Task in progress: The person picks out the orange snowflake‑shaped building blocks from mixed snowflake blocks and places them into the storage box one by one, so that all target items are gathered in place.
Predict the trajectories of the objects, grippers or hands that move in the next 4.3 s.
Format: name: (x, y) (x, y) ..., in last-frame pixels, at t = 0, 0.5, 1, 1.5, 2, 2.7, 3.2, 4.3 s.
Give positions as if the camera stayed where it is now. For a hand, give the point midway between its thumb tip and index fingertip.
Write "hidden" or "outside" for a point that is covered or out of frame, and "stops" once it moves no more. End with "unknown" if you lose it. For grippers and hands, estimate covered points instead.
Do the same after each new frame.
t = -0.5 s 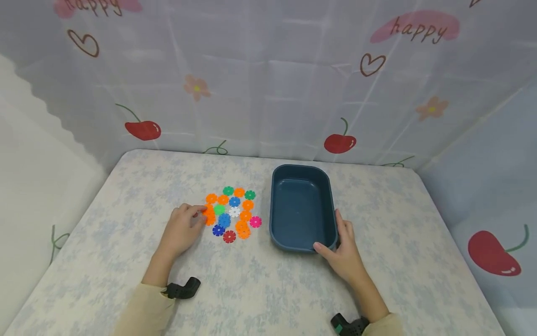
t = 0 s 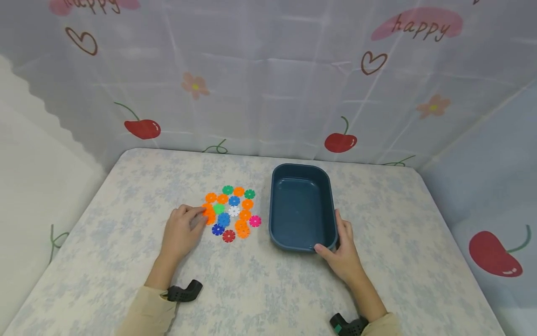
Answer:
orange snowflake block: (209, 215) (209, 215) (210, 217) (218, 213) (267, 195) (309, 179) (312, 184) (310, 191)
left hand: (209, 214) (210, 216) (213, 218) (223, 214) (271, 198) (313, 182) stops

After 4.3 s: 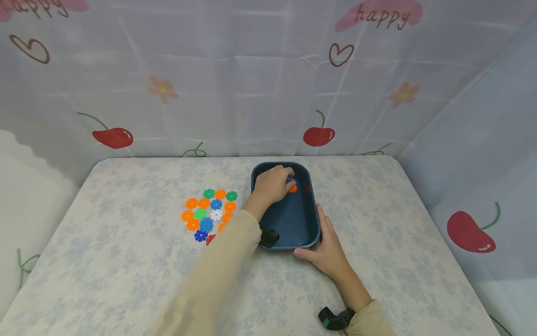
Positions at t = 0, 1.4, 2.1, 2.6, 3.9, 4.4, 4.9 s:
orange snowflake block: (187, 216) (187, 216) (187, 215) (187, 214) (237, 193) (287, 189) (294, 191)
left hand: (297, 180) (190, 214) (187, 215) (189, 217) (241, 194) (290, 190) (299, 193)

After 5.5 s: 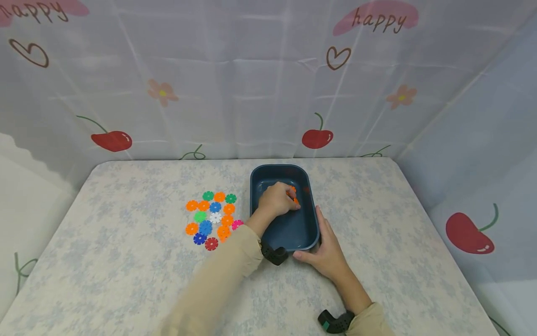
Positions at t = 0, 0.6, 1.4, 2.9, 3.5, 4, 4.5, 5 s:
orange snowflake block: (192, 205) (192, 205) (192, 205) (189, 206) (210, 200) (264, 203) (290, 216) (293, 219)
left hand: (300, 203) (297, 204) (268, 194) (194, 207) (215, 200) (269, 203) (295, 215) (299, 219)

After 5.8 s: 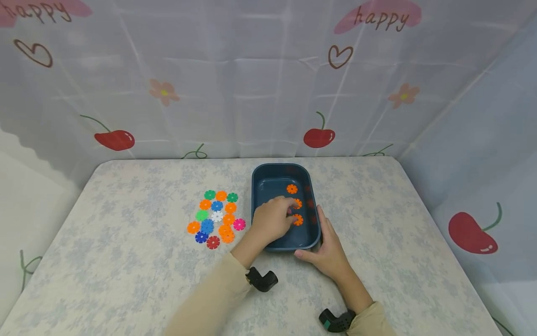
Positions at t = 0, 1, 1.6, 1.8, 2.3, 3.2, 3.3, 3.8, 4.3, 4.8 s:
orange snowflake block: (194, 227) (194, 227) (194, 228) (193, 228) (199, 222) (288, 229) (290, 230) stops
left hand: (299, 213) (198, 227) (197, 228) (197, 228) (204, 222) (294, 231) (295, 231) (295, 236) (294, 235) (291, 226)

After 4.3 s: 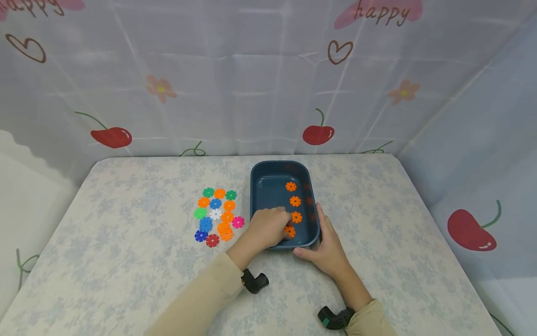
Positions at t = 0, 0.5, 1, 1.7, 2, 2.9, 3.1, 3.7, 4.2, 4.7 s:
orange snowflake block: (227, 234) (227, 234) (227, 234) (227, 234) (227, 232) (223, 229) (224, 225) (260, 217) (279, 217) (284, 220)
left hand: (293, 232) (290, 224) (236, 217) (228, 229) (228, 231) (228, 231) (229, 228) (266, 219) (284, 219) (288, 222)

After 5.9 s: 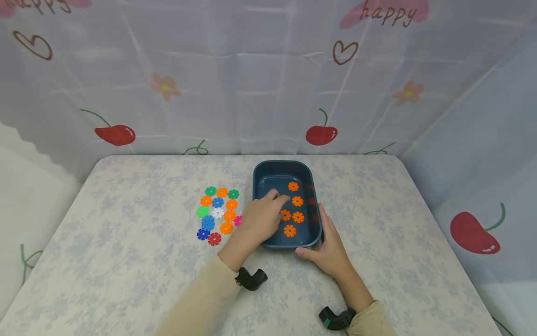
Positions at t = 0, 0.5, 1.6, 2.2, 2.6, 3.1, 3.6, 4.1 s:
orange snowflake block: (226, 228) hidden (226, 228) (227, 229) (225, 228) (239, 208) (272, 199) (282, 199)
left hand: (289, 206) (244, 210) (231, 231) (231, 232) (230, 230) (245, 210) (277, 202) (286, 201)

